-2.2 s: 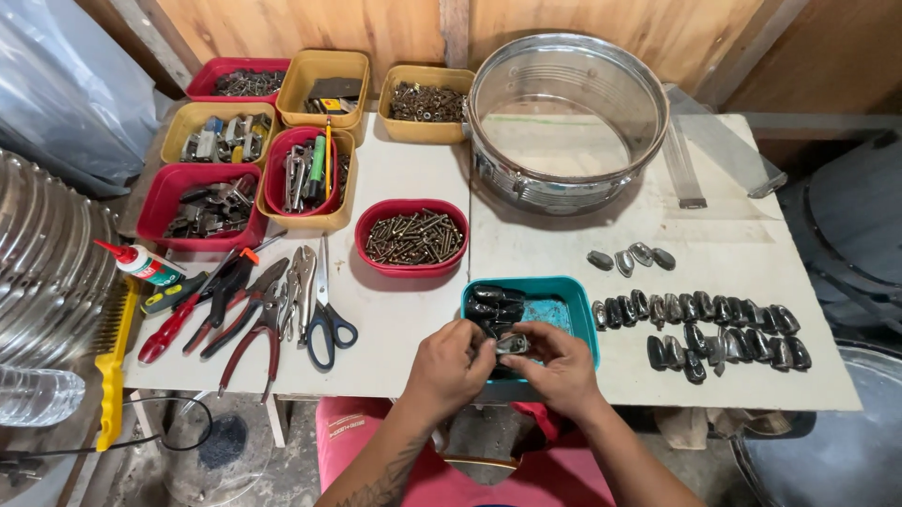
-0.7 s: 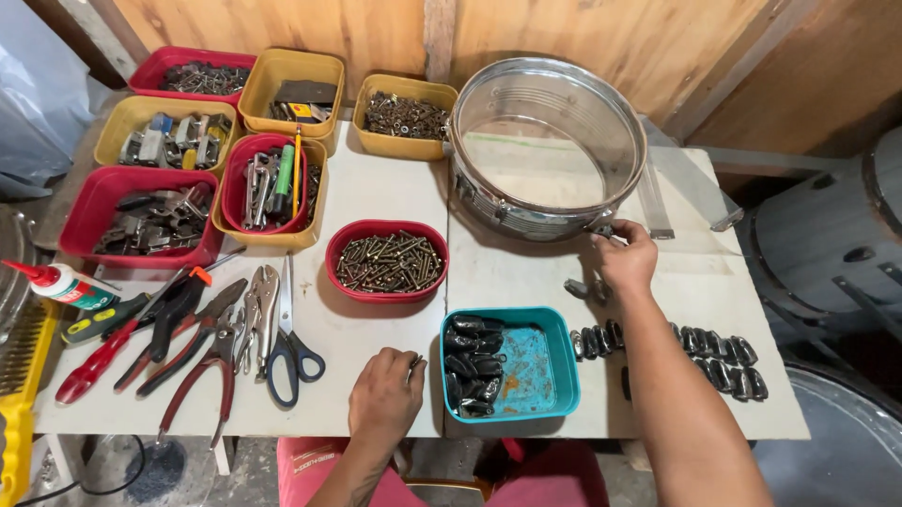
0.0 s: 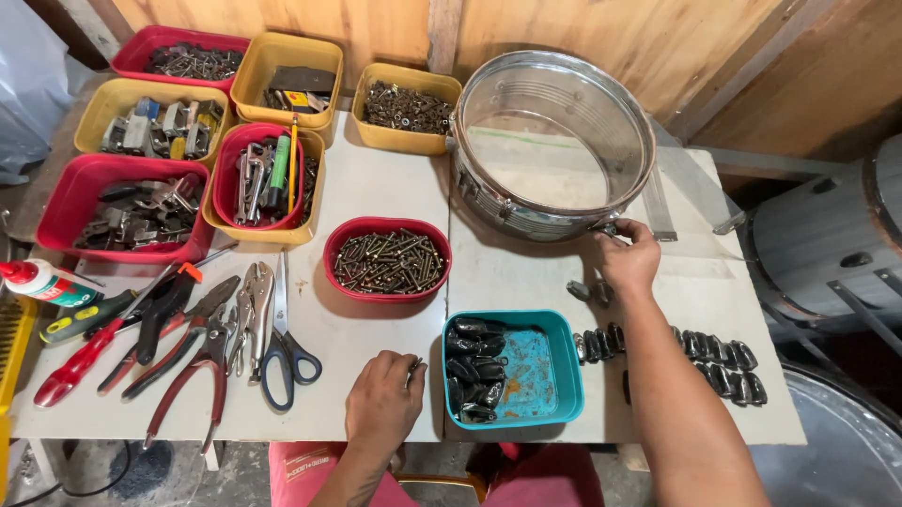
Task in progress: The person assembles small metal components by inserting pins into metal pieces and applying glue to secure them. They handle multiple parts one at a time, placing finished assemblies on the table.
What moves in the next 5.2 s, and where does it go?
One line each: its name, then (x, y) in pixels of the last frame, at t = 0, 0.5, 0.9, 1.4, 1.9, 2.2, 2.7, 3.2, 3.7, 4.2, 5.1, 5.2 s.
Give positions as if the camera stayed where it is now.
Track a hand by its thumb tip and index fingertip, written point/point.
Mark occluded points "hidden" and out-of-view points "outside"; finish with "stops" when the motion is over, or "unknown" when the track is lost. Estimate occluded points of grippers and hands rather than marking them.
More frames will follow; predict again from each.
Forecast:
chrome drum lug casing: (607, 228) (610, 227) (610, 227) (611, 226) (610, 226) (609, 226) (608, 226) (605, 242) (562, 341) (534, 360) (519, 371) (520, 370)
glue bottle with red nozzle: (51, 283) (51, 283) (51, 283) (51, 283) (51, 283) (51, 283) (51, 283) (51, 283) (51, 283) (43, 278) (148, 281) (235, 304)
left hand: (420, 366)/(414, 360) (421, 367)/(414, 360) (420, 366)/(414, 359) (421, 367)/(414, 359) (420, 367)/(415, 360) (421, 367)/(414, 361) (423, 371)/(416, 361) (423, 370)/(405, 352) (329, 369)/(314, 355) (100, 287)/(26, 296) (175, 282)/(120, 272) (253, 314)/(205, 288)
right hand: (598, 232)/(615, 226) (600, 230)/(616, 224) (595, 227)/(611, 222) (594, 226)/(611, 222) (593, 226)/(609, 222) (596, 230)/(610, 222) (596, 230)/(610, 223) (600, 247)/(614, 237) (559, 357)/(572, 332) (529, 375)/(545, 354) (517, 383)/(531, 362) (516, 383)/(536, 357)

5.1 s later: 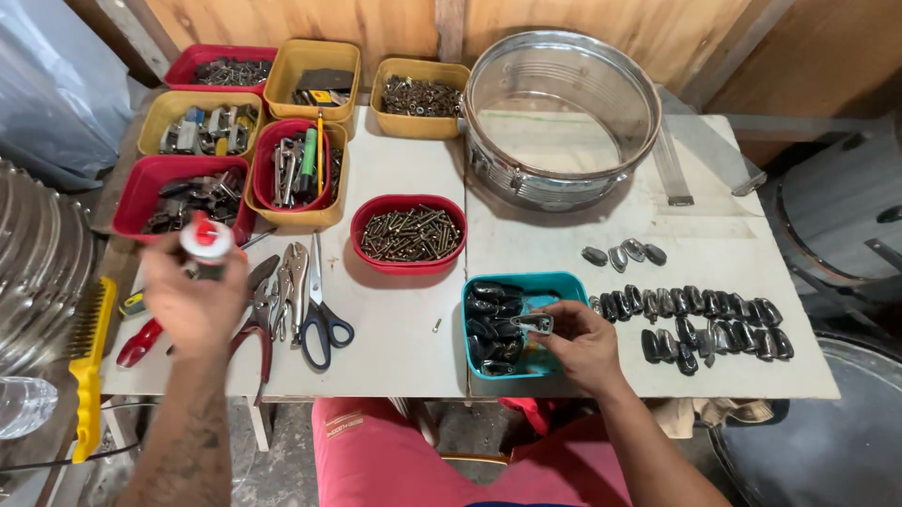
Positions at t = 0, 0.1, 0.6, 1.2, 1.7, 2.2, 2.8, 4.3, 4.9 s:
glue bottle with red nozzle: (206, 246) (276, 265) (449, 330) (448, 325) (448, 324) (447, 323) (449, 324) (460, 316) (460, 315)
left hand: (227, 248)/(184, 238) (292, 276)/(252, 251) (444, 342)/(449, 313) (449, 332)/(459, 307) (450, 332)/(455, 307) (445, 334)/(455, 306) (445, 332)/(457, 308) (463, 317)/(470, 308) (462, 318)/(470, 307)

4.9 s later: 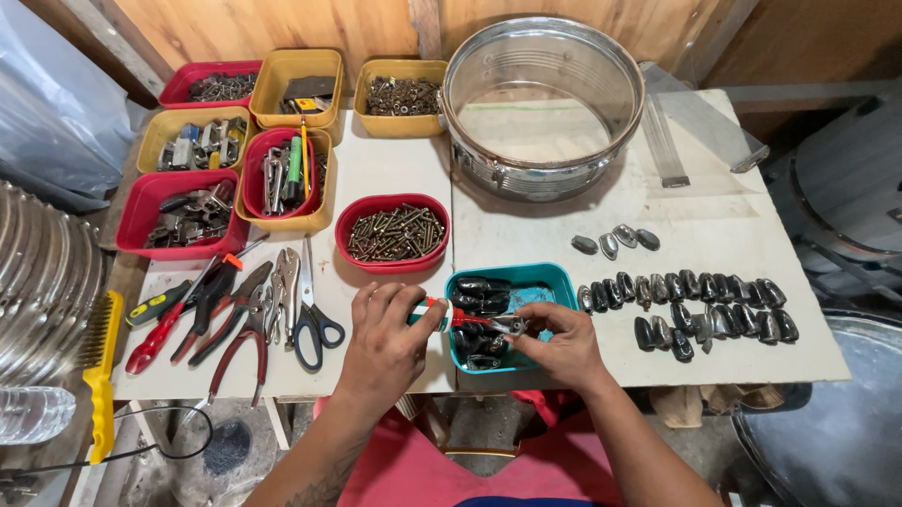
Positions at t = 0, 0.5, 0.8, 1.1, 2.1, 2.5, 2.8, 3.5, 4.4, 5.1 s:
glue bottle with red nozzle: (430, 314) (430, 312) (428, 312) (449, 313) (454, 311) (454, 310) (419, 308) (120, 272) stops
small metal pin: hidden hidden hidden hidden hidden hidden hidden (419, 323) (419, 323) (438, 323)
left hand: (433, 316)/(439, 306) (431, 314)/(441, 303) (430, 318)/(437, 299) (451, 319)/(461, 302) (457, 315)/(468, 302) (453, 316)/(469, 301) (431, 328)/(415, 285) (143, 272)/(106, 269) (389, 331)/(379, 309) (456, 320)/(455, 313)

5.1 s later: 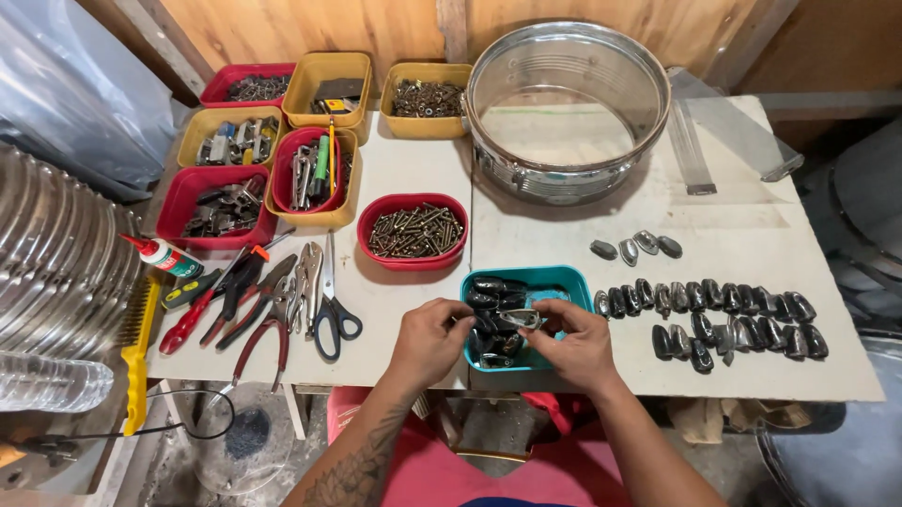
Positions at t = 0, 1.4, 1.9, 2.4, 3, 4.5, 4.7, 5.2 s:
chrome drum lug casing: (520, 318) (565, 310) (511, 325) stops
small metal pin: (454, 320) hidden (486, 314) (492, 315) (492, 316) (500, 317) stops
left hand: (471, 318)/(471, 311) (531, 303)/(522, 296) (483, 318)/(487, 309) (486, 316)/(489, 310) (488, 317)/(495, 308) (493, 318)/(500, 309) (496, 317)/(488, 305) (499, 316)/(488, 309)
right hand: (526, 331)/(536, 304) (561, 324)/(584, 301) (517, 335)/(527, 313) stops

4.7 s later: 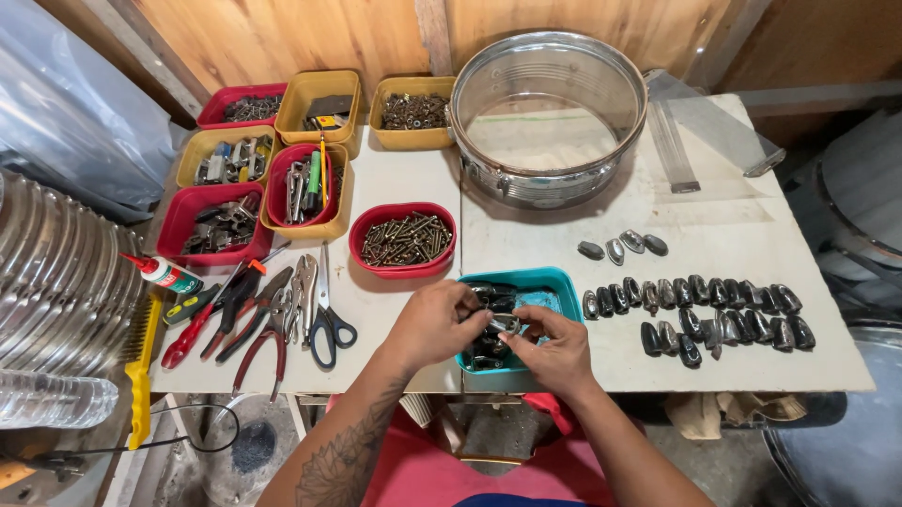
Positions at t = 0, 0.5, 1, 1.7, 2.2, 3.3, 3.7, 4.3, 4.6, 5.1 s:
left hand: (483, 318)/(476, 307) (486, 317)/(476, 311) (484, 318)/(478, 317) (486, 317)/(481, 316) (486, 311)/(472, 325) (485, 312)/(468, 326) (488, 317)/(476, 324) (483, 318)/(480, 315) (484, 318)/(481, 313) (489, 317)/(472, 323)

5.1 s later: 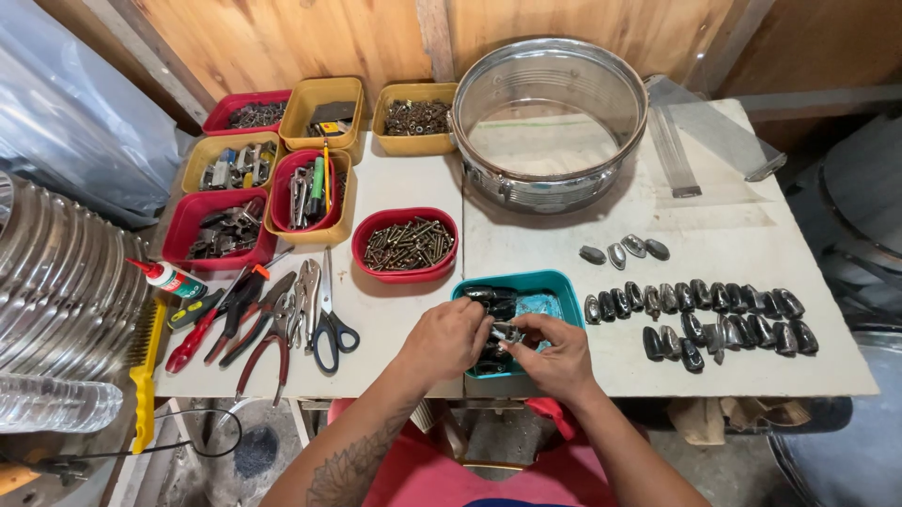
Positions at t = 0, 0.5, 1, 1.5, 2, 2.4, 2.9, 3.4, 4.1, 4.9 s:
left hand: (491, 321)/(474, 327) (485, 328)/(490, 316) (485, 326)/(486, 316) (492, 313)/(468, 323) (486, 321)/(481, 318) (493, 305)/(463, 325) (483, 314)/(485, 303) (503, 327)/(506, 315) (499, 329)/(511, 325) (505, 328)/(511, 317)

